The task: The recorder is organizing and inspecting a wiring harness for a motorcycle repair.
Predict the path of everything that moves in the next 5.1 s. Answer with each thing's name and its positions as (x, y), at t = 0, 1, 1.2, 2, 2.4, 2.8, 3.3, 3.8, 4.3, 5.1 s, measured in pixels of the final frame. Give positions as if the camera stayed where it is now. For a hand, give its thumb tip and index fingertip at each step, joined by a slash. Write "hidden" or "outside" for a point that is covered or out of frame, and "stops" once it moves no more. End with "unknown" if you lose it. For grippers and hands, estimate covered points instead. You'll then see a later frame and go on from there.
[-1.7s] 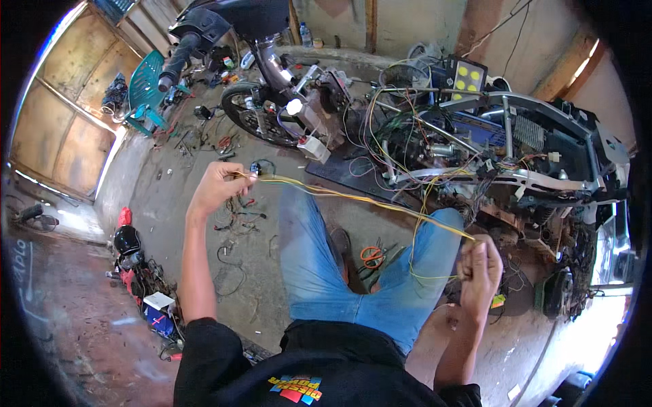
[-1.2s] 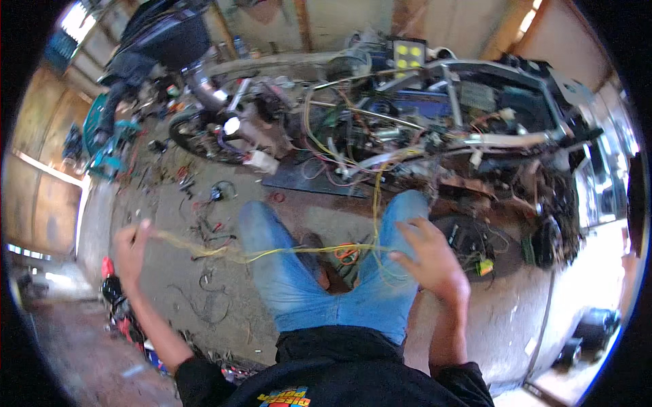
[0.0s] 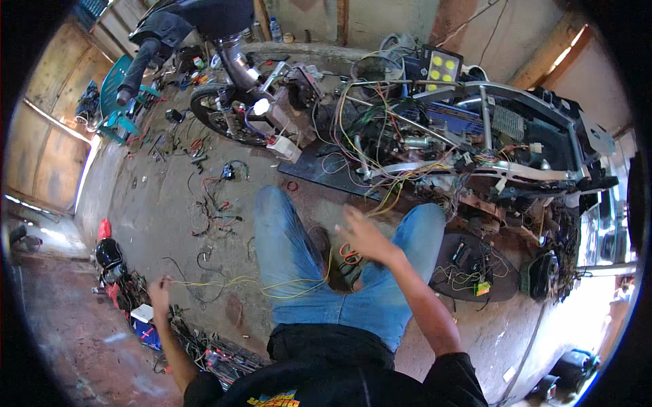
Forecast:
multicolored wiring harness: (311, 282) (346, 248) (352, 242) (358, 249) (344, 247) (353, 232) (349, 211) (319, 206) (315, 187) (330, 178)
left hand: (166, 280)/(167, 281) (270, 289)/(259, 283) (273, 291)/(261, 285) (333, 182)/(342, 184) (295, 210)/(308, 211) (344, 268)/(353, 267) (325, 233)/(341, 228) (252, 151)/(268, 142) (176, 109)/(188, 102) (195, 78)/(209, 76)
right hand: (338, 230)/(345, 212) (349, 229)/(343, 220) (350, 239)/(343, 231) (375, 280)/(371, 272) (383, 267)/(380, 259) (360, 222)/(355, 217) (349, 215)/(337, 216) (353, 240)/(353, 226) (366, 261)/(359, 254) (360, 263)/(358, 256)

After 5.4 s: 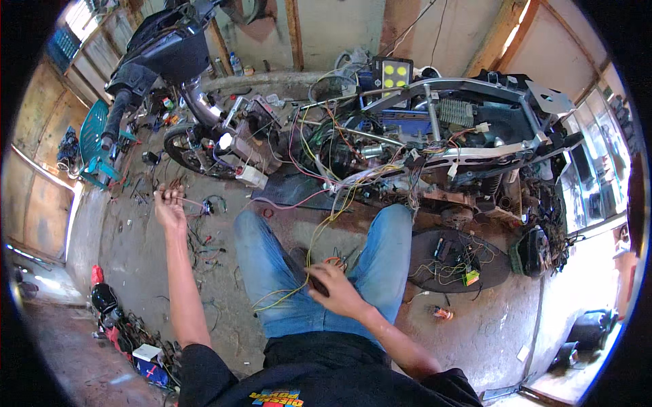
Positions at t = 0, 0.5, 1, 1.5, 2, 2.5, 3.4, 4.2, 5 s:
multicolored wiring harness: (285, 208) (284, 206) (304, 194) (309, 175) (305, 171) (307, 173) (302, 157) (277, 183) (309, 232)
left hand: (155, 189)/(166, 184) (159, 196)/(172, 188) (151, 181)/(161, 170) (145, 151)/(159, 135) (154, 161)/(167, 147) (149, 160)/(160, 147) (131, 180)/(135, 163) (117, 300)/(115, 284) (151, 278)/(162, 274)
right hand: (316, 290)/(312, 269) (319, 203)/(320, 181) (342, 129)/(351, 128) (333, 113)/(336, 120) (288, 130)/(313, 113) (306, 124)/(310, 104) (300, 92)/(292, 78) (315, 92)/(269, 67) (410, 185)/(361, 178)

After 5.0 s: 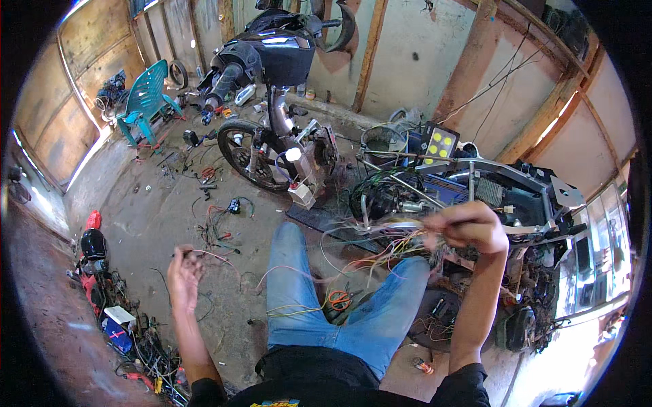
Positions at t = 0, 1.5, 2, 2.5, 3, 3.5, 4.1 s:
multicolored wiring harness: (372, 254) (352, 297) (363, 295) (362, 287) (370, 300) (377, 297) (381, 300)
left hand: (175, 249)/(188, 250) (154, 296)/(159, 301) (319, 249)/(323, 246) (393, 255)/(389, 283) (390, 269)/(400, 312) (369, 323)/(358, 331) (340, 334)/(330, 327)
right hand: (461, 236)/(430, 222) (345, 325)/(333, 306) (310, 330)/(309, 325) (289, 320)/(292, 317) (283, 339)/(287, 338) (333, 371)/(329, 356) (377, 295)/(361, 309)

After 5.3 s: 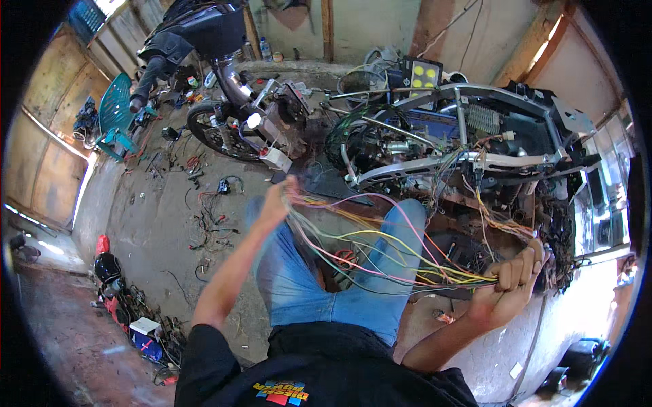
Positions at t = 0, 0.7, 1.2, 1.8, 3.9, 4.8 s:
multicolored wiring harness: (387, 254) (350, 257) (319, 233) (312, 271) (323, 252) (335, 251)
left hand: (294, 190)/(297, 195) (278, 161)/(301, 172) (255, 91)/(281, 100) (291, 133)/(303, 152) (313, 240)/(320, 233) (333, 240)/(329, 240)
right hand: (545, 258)/(537, 270) (512, 267)/(499, 279) (469, 251)/(455, 267) (455, 258)/(439, 273) (281, 168)/(287, 149) (311, 127)/(314, 122)

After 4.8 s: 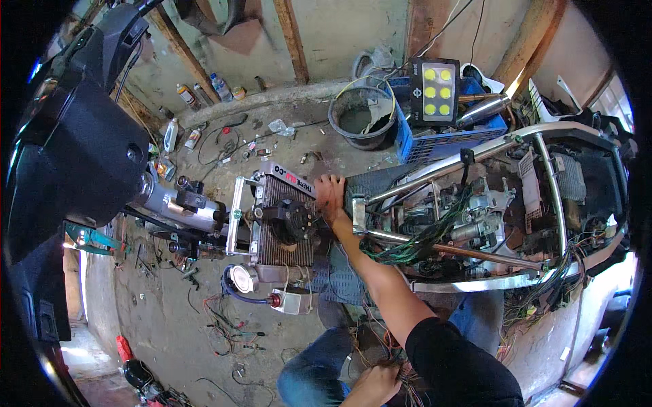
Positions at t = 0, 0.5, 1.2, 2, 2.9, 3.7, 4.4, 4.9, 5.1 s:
multicolored wiring harness: (407, 382) (411, 384) outside outside (356, 390) (370, 369) (448, 371) outside outside
left hand: (402, 371)/(395, 367) (397, 375)/(401, 364) outside/(427, 399) unknown
right hand: (315, 190)/(318, 182) (311, 190)/(313, 185) (363, 322)/(359, 311) (440, 393)/(435, 373) (458, 366)/(457, 358) (419, 375)/(409, 375) (386, 406)/outside outside/(416, 399) (493, 361)/(477, 343)

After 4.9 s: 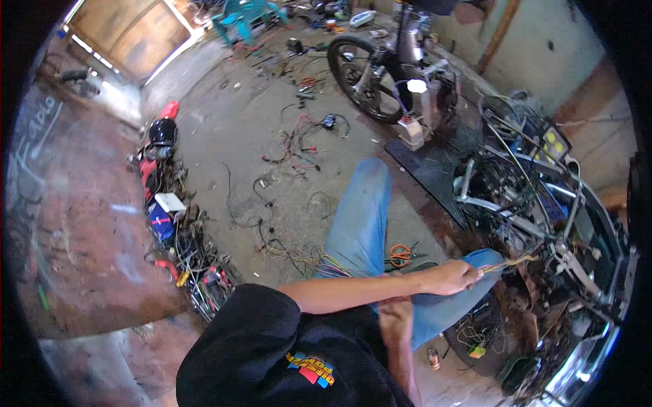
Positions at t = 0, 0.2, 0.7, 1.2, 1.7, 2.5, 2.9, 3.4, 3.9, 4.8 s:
multicolored wiring harness: (341, 270) (357, 277) (395, 288) (324, 260) (356, 264) (372, 268) (413, 274) (446, 279) (433, 283) (442, 288)
left hand: (482, 274)/(465, 288) (476, 278)/(458, 286) (321, 277)/(318, 270) (178, 180)/(168, 195) (220, 205)/(206, 214) (201, 233)/(204, 222) (236, 234)/(247, 223) (437, 290)/(441, 272) (422, 280)/(411, 298) (422, 298)/(420, 296)
right hand: (392, 304)/(401, 279) (475, 293)/(472, 271) (551, 289)/(545, 290) (565, 290)/(560, 289) (558, 288)/(553, 291) (507, 268)/(497, 274) (505, 271)/(492, 274) (507, 270)/(495, 272) (418, 302)/(427, 290) (424, 332)/(429, 315)

